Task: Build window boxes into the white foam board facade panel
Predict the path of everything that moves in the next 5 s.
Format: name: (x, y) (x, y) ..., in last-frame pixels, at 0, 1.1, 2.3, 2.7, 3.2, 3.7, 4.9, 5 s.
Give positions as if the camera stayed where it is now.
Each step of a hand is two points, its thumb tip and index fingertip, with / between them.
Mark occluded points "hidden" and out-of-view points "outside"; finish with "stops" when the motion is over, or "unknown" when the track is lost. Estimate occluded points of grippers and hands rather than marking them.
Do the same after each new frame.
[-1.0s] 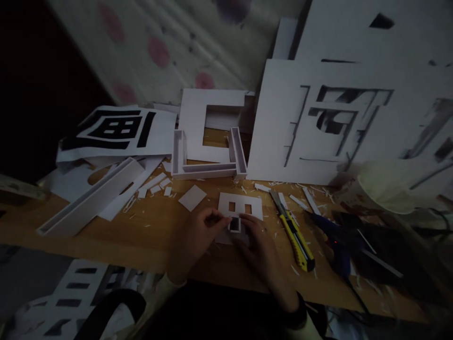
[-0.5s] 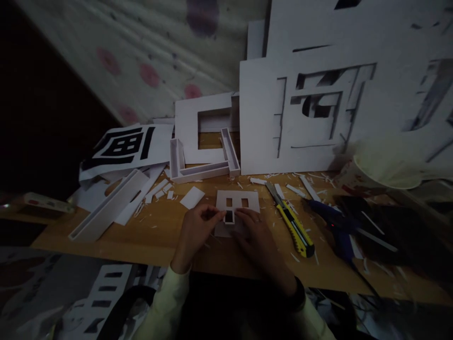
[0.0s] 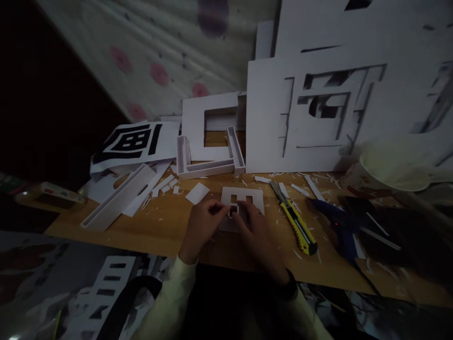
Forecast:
left hand: (229, 206)/(227, 210) (216, 207)/(219, 210) (224, 217)/(218, 210) (223, 214)/(219, 207) (229, 207)/(222, 213) stops
right hand: (235, 212)/(236, 202) (232, 223)/(233, 204) stops

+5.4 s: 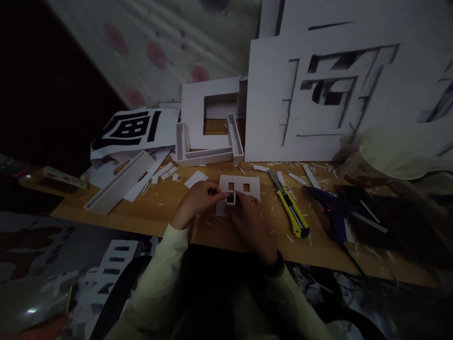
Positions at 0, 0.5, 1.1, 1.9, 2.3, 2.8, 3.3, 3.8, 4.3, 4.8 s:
left hand: (229, 194)/(221, 200) (227, 194)/(222, 199) (216, 211)/(225, 200) (219, 214)/(223, 200) (219, 216)/(225, 202) (223, 225)/(221, 197) (214, 221)/(221, 192) (214, 220)/(226, 194) (213, 213)/(228, 195) unknown

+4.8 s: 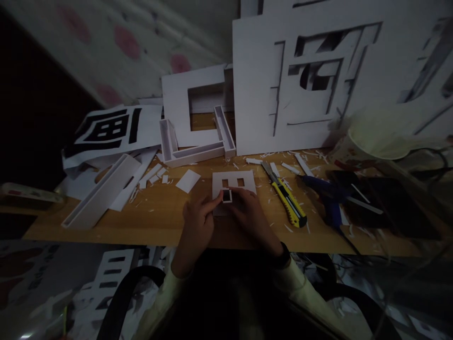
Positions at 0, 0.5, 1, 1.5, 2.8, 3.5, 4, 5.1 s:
right hand: (228, 204)/(225, 190) (228, 204)/(225, 190) (228, 204)/(225, 190) (228, 204)/(224, 191) (228, 204)/(224, 191) (229, 205)/(225, 189) (236, 211)/(226, 189) (234, 206)/(230, 187)

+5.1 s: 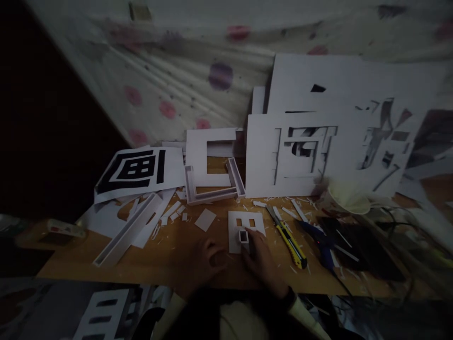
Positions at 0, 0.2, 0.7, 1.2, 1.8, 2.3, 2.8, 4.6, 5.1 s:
left hand: (225, 265)/(224, 250) (225, 262)/(225, 254) (217, 249)/(215, 252) (215, 256)/(212, 261) (211, 257)/(211, 257) (211, 259)/(211, 260) (216, 255)/(213, 256) unknown
right hand: (246, 248)/(243, 230) (246, 248)/(243, 231) (245, 248)/(242, 231) (245, 249)/(241, 233) (245, 249)/(242, 233) (246, 251)/(242, 233) (248, 252)/(245, 233) (408, 308)/(380, 311) outside

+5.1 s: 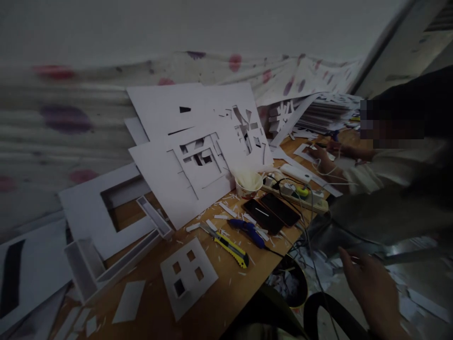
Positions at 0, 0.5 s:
right hand: (336, 244)/(338, 254) (272, 249)/(267, 258)

